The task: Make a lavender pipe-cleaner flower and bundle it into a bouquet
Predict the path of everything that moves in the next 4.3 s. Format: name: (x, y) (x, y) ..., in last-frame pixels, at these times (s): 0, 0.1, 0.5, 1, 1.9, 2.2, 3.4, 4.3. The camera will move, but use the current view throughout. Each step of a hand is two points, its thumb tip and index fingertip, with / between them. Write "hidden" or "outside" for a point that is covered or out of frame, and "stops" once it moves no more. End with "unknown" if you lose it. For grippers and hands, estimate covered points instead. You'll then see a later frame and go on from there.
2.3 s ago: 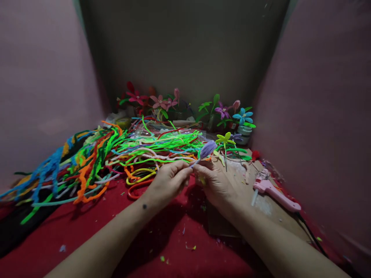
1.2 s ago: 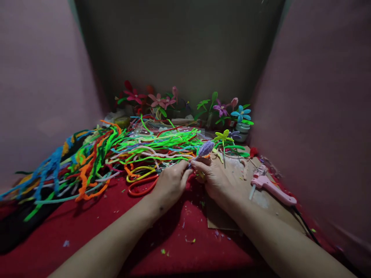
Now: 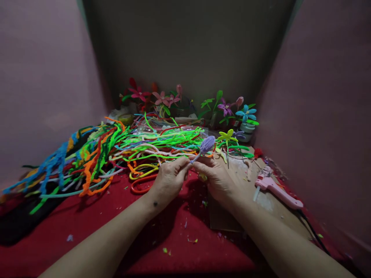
left hand: (192, 165)/(193, 173) (193, 164)/(192, 174) (195, 163)/(193, 170) (194, 172)/(198, 172) (195, 167)/(197, 170) (198, 169)/(195, 177) (194, 165)/(195, 169) (191, 167)/(190, 177)
right hand: (194, 164)/(190, 159) (194, 164)/(190, 159) (194, 163)/(191, 159) (195, 164)/(196, 162) (196, 166)/(192, 160) (196, 163)/(198, 161) (194, 167)/(191, 161) (193, 163)/(193, 166)

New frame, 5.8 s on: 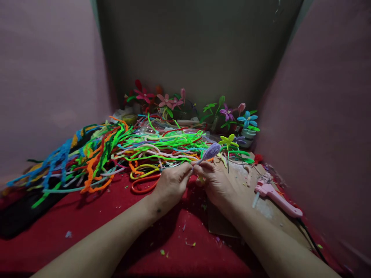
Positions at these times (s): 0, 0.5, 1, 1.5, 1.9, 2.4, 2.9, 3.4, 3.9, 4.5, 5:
left hand: (191, 172)/(194, 178) (195, 169)/(191, 176) (193, 174)/(194, 170) (195, 167)/(189, 178) (196, 169)/(195, 177) (195, 168)/(189, 179) (196, 172)/(195, 178) (195, 168)/(191, 174) (191, 173)/(193, 177) stops

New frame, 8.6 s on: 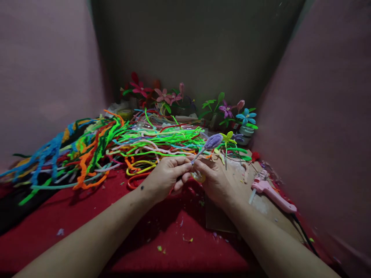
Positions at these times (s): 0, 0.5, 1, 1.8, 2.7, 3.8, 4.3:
left hand: (195, 164)/(195, 170) (192, 170)/(192, 171) (195, 164)/(191, 172) (193, 166)/(192, 170) (192, 163)/(191, 170) (194, 165)/(196, 169) (196, 165)/(193, 178)

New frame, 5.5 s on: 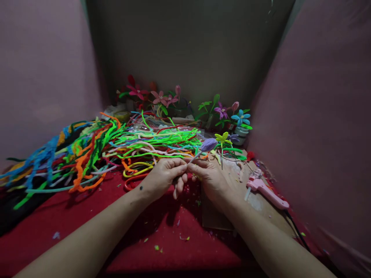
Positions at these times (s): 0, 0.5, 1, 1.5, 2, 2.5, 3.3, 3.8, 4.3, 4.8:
lavender pipe-cleaner flower: (207, 146) (228, 131) (249, 134) (239, 137) (229, 145) (228, 145) (226, 149) (224, 150) (224, 152) (222, 153)
green pipe-cleaner leaf: hidden (203, 166) (208, 166) (210, 154) (222, 154) (220, 150) (215, 150) stops
small yellowish tape roll: hidden (215, 163) (228, 161) (226, 164) (226, 162) (222, 174) (217, 176) (216, 178) stops
left hand: (191, 167)/(189, 177) (181, 158)/(180, 160) (210, 166)/(204, 174) (205, 164)/(200, 161) (217, 159)/(210, 162) (213, 158)/(207, 158) (207, 171)/(203, 169) (207, 173)/(202, 175) (207, 172)/(201, 176) (203, 177)/(205, 180)
right hand: (188, 165)/(188, 170) (209, 150)/(208, 151) (230, 151)/(228, 151) (222, 155)/(218, 154) (213, 170)/(212, 167) (212, 168)/(211, 164) (210, 169)/(209, 167) (209, 169)/(209, 171) (208, 169)/(208, 173) (206, 169)/(205, 178)

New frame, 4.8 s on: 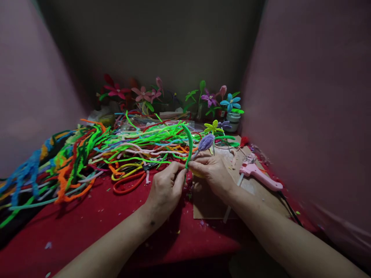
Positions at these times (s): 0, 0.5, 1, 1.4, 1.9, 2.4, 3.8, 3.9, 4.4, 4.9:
lavender pipe-cleaner flower: (205, 144) (205, 144) (205, 146) (203, 144) (201, 142) (201, 142) (203, 138) (204, 137) (203, 138) (199, 135)
green pipe-cleaner leaf: (190, 144) (190, 144) (190, 144) (189, 144) (189, 147) (188, 148) (187, 143) (189, 143) (199, 153) (204, 152)
right hand: (189, 163)/(189, 173) (188, 162)/(188, 172) (187, 163)/(187, 173) (187, 163)/(189, 173) (190, 163)/(192, 174) (190, 163)/(191, 174) (186, 166)/(185, 167) (186, 167)/(186, 167) (186, 172)/(180, 161) (184, 173)/(179, 157)

